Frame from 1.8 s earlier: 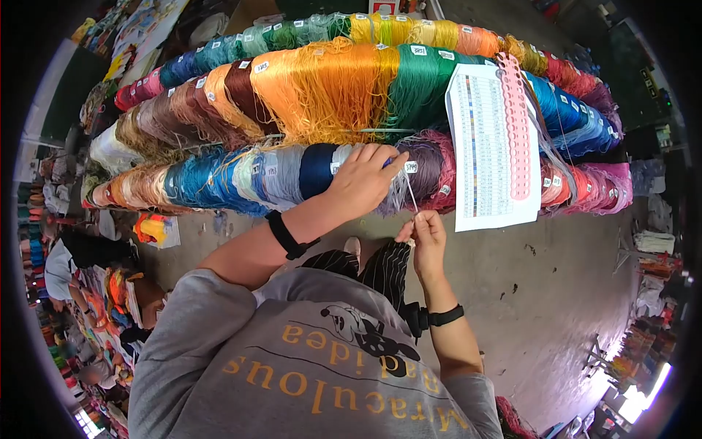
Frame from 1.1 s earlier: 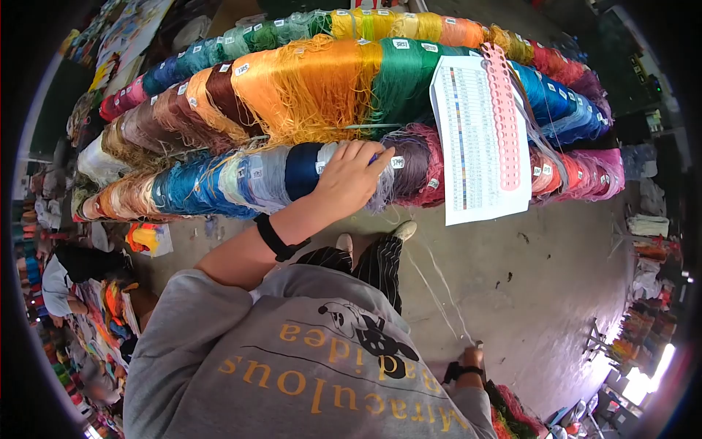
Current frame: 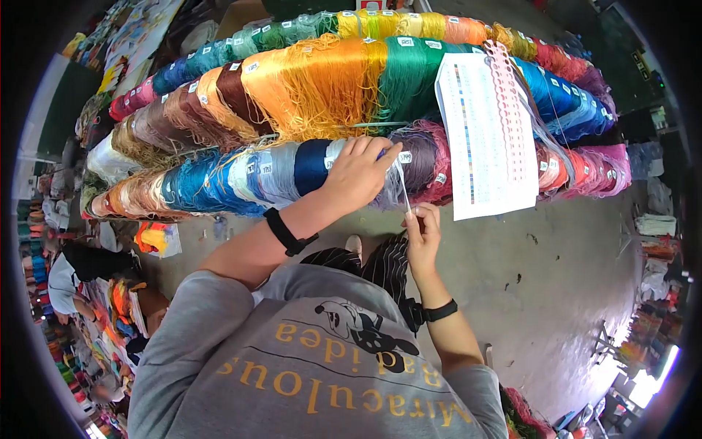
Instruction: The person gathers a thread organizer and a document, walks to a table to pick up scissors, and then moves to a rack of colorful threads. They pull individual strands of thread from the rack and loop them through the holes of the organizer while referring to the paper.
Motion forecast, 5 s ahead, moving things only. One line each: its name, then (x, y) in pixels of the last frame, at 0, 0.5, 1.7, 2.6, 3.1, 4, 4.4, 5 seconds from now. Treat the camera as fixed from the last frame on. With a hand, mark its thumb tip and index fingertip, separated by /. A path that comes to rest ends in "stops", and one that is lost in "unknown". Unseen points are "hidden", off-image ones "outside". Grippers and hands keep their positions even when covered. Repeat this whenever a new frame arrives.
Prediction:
bunch of pale lavender thread strands: (407, 199) (413, 205) (402, 189) (414, 225) (412, 218) (410, 199) (414, 197) (442, 281)
right hand: (410, 213)/(412, 212) (426, 224)/(420, 226) (393, 188)/(396, 185) (425, 256)/(426, 262) (470, 307)/(468, 311) (411, 208)/(412, 210) (420, 203)/(413, 207) (464, 338)/(467, 334)

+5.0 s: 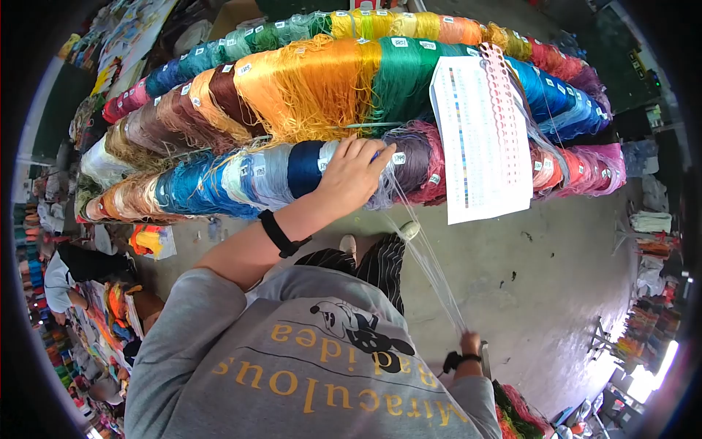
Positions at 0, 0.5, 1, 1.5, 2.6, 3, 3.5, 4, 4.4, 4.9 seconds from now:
bunch of pale lavender thread strands: (437, 280) (438, 275) (493, 191) hidden (553, 122) (499, 70) (557, 135) (554, 131) (552, 129) (556, 123)
left hand: (373, 172)/(393, 147) (417, 276)/(456, 243) (411, 182)/(415, 196) (490, 81)/(482, 81) (496, 72)/(493, 69) (494, 72)/(492, 74) (474, 62)/(472, 66) (479, 54)/(474, 70) (475, 50)/(475, 66) (488, 34)/(493, 33)
right hand: (460, 337)/(462, 333) (428, 299)/(432, 291) (679, 242)/(679, 238) (629, 102)/(625, 92) (511, 74)/(509, 72) (509, 75)/(506, 65) (501, 78)/(502, 66) (503, 78)/(505, 71) stops

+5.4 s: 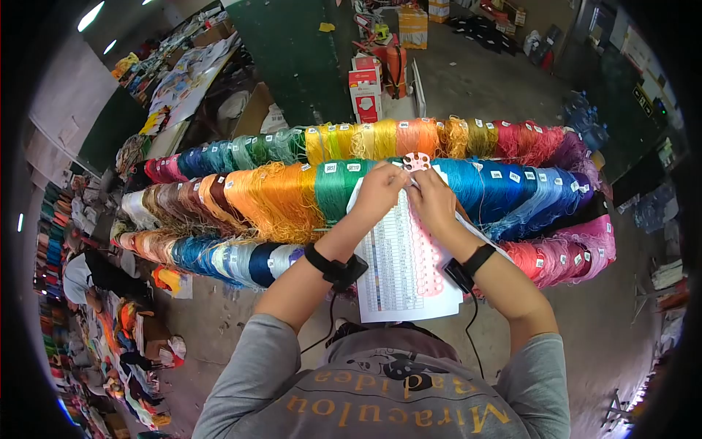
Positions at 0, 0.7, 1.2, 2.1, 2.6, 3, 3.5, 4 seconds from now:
pink perforated thread organizer: (424, 227) (422, 228) (419, 228) (420, 226) (422, 226) (417, 228) (417, 229) (504, 207)
bunch of pale lavender thread strands: (469, 227) (320, 162) (314, 178) (319, 178) (326, 176) (312, 177) (314, 165) (391, 176)
left hand: (406, 175)/(406, 179) (277, 150)/(275, 148) (389, 181)/(386, 177) (396, 186)/(395, 185) (325, 174)/(323, 171) (390, 184)/(387, 180) (299, 171)/(297, 166) (350, 212)/(349, 215)
right hand: (412, 187)/(414, 178) (409, 185)/(415, 184) (410, 191)/(420, 181) (409, 191)/(418, 174) (409, 192)/(419, 175) (407, 193)/(417, 176) (413, 210)/(423, 191) (509, 195)/(515, 172)

